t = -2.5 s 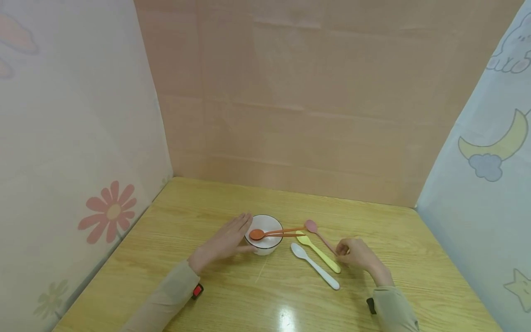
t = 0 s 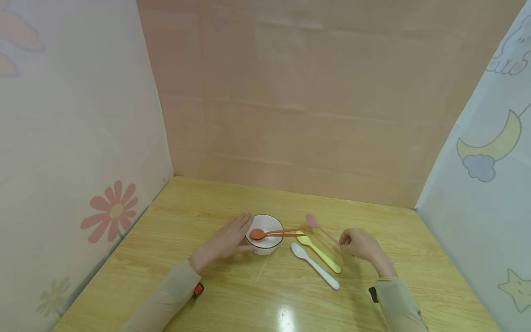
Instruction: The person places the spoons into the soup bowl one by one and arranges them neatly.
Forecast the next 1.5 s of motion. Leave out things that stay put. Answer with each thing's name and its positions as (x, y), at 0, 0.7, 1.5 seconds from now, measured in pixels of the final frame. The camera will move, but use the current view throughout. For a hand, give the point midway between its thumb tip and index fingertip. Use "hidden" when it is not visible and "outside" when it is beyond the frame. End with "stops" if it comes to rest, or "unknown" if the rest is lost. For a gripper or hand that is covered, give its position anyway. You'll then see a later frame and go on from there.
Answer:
pink spoon: (324, 231) (321, 224) (316, 219)
right hand: (348, 252) (345, 242) (342, 234)

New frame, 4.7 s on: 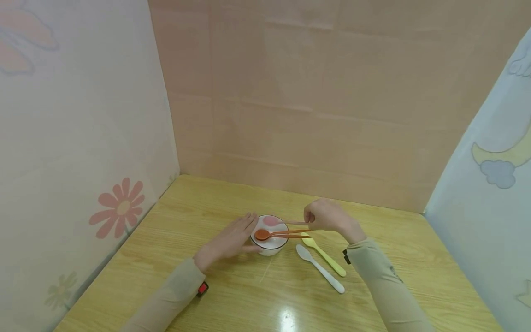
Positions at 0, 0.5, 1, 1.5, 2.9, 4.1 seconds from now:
pink spoon: (287, 222) (283, 225) (281, 228) stops

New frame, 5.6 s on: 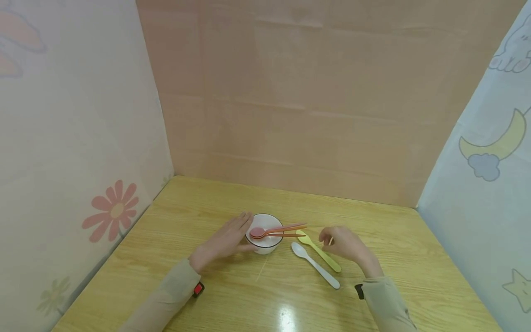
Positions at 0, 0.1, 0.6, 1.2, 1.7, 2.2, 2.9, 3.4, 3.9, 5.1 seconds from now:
yellow spoon: (319, 251) (319, 251) (319, 251) (319, 251) (319, 251) (318, 251) (320, 248) (324, 237) (328, 227) (320, 214)
right hand: (326, 250) (328, 251) (330, 260) (331, 266) (331, 266) (332, 266) (337, 262) (342, 253) (346, 242) (339, 227)

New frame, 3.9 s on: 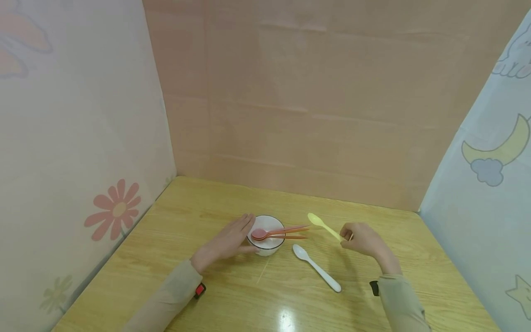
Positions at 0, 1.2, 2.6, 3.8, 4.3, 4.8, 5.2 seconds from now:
yellow spoon: (329, 230) (322, 216) (296, 217) (284, 223) (281, 225) (278, 226) (276, 227)
right hand: (348, 245) (341, 229) (319, 224) (305, 226) (301, 226) (296, 226) (295, 226)

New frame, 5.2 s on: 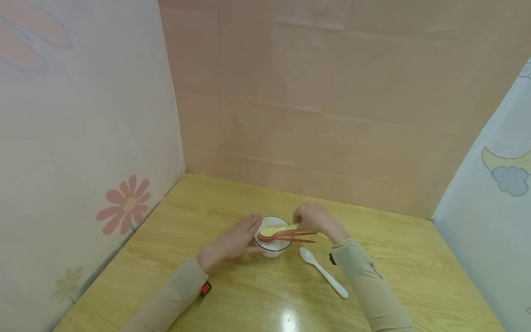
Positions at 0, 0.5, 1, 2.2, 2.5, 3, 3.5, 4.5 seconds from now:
right hand: (303, 229) (303, 227) (309, 226) (328, 235) (333, 244) (339, 259) (344, 273) (339, 287)

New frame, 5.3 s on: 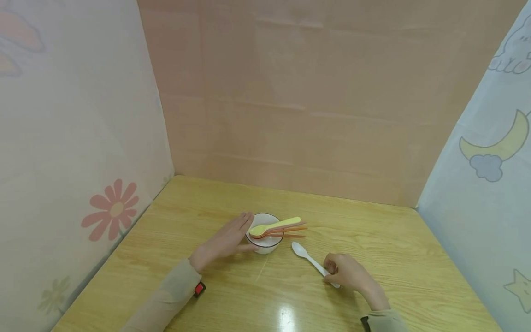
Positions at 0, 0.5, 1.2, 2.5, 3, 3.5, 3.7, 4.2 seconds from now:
white spoon: (315, 265) (315, 264) (316, 264) (329, 248) (334, 240) (335, 232) (333, 230) (322, 222)
right hand: (329, 281) (330, 281) (332, 280) (348, 265) (354, 256) (355, 247) (353, 243) (343, 235)

